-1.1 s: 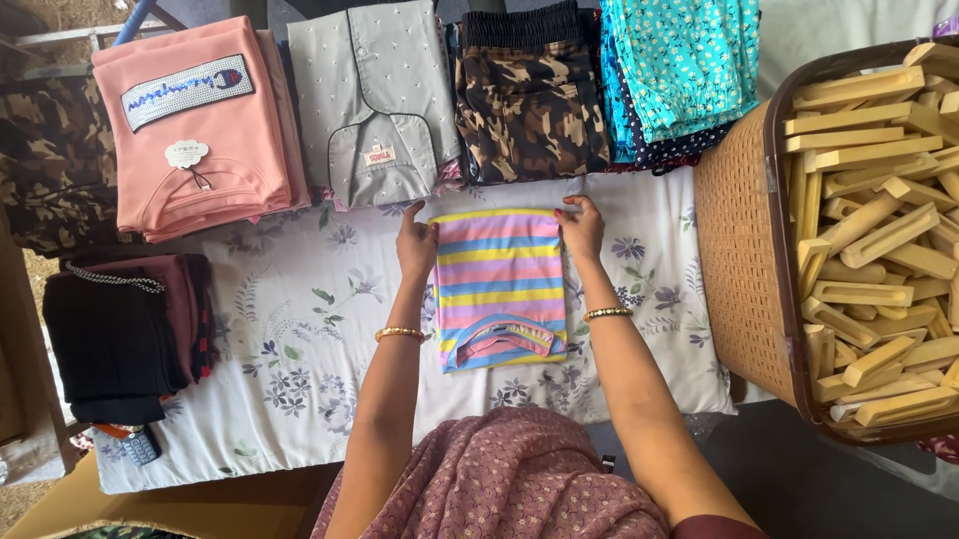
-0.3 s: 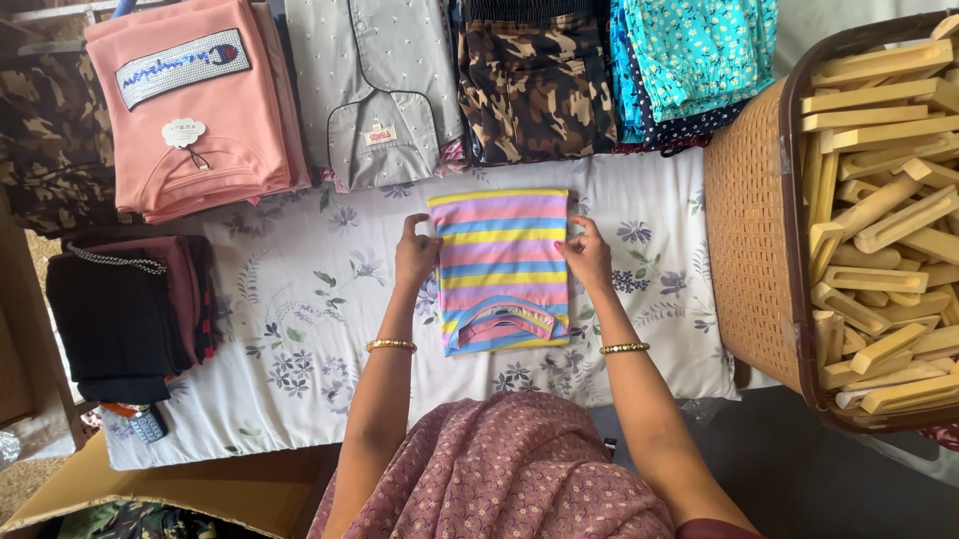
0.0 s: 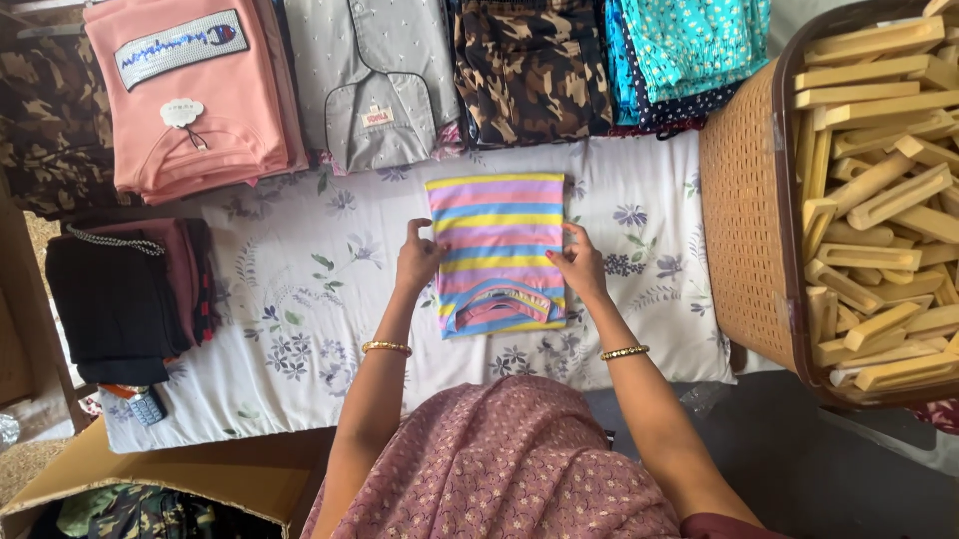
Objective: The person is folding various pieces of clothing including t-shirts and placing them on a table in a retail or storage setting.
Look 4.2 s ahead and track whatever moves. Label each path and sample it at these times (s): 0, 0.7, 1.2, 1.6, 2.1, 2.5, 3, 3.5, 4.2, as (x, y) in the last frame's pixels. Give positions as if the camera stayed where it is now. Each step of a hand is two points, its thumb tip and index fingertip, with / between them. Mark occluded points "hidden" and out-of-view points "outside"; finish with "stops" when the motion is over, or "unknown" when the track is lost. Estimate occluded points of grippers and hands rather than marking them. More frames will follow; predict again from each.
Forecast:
left hand: (442, 245)/(425, 225) (445, 304)/(433, 277) (454, 317)/(439, 306) (449, 272)/(439, 264) (448, 244)/(439, 250) (448, 302)/(437, 296) (451, 291)/(444, 290) (459, 308)/(446, 305) (461, 294)/(462, 299)
right hand: (548, 253)/(563, 227) (550, 300)/(556, 276) (540, 314)/(544, 289) (547, 260)/(549, 249) (566, 240)/(566, 227) (556, 286)/(563, 278) (550, 294)/(560, 278) (547, 299)/(561, 295) (555, 287)/(553, 286)

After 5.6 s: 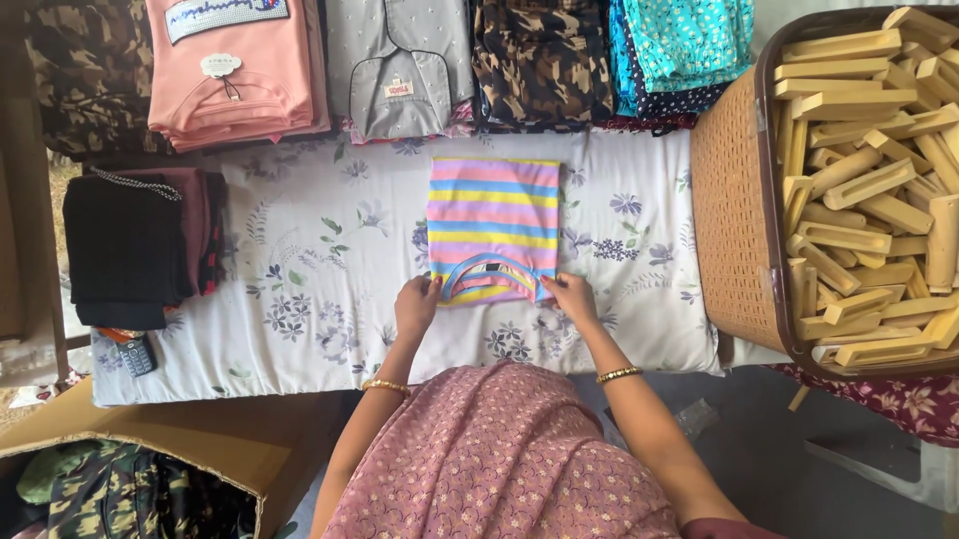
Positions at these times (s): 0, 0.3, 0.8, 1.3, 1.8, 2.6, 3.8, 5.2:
pink, blue and yellow striped t-shirt: (494, 229) (494, 231) (493, 229) (493, 229) (492, 227) (496, 228) (493, 226) outside
left hand: (441, 280)/(433, 291) (446, 288)/(433, 296) (440, 281)/(434, 277) (431, 281)/(433, 273) (431, 262)/(431, 263) (444, 277)/(444, 280) (446, 280)/(435, 284) (139, 11)/outside
right hand: (543, 278)/(547, 289) (549, 276)/(558, 283) (553, 273)/(558, 271) (550, 274)/(555, 269) (551, 277)/(556, 272) (555, 270)/(559, 270) (540, 279)/(552, 280) outside

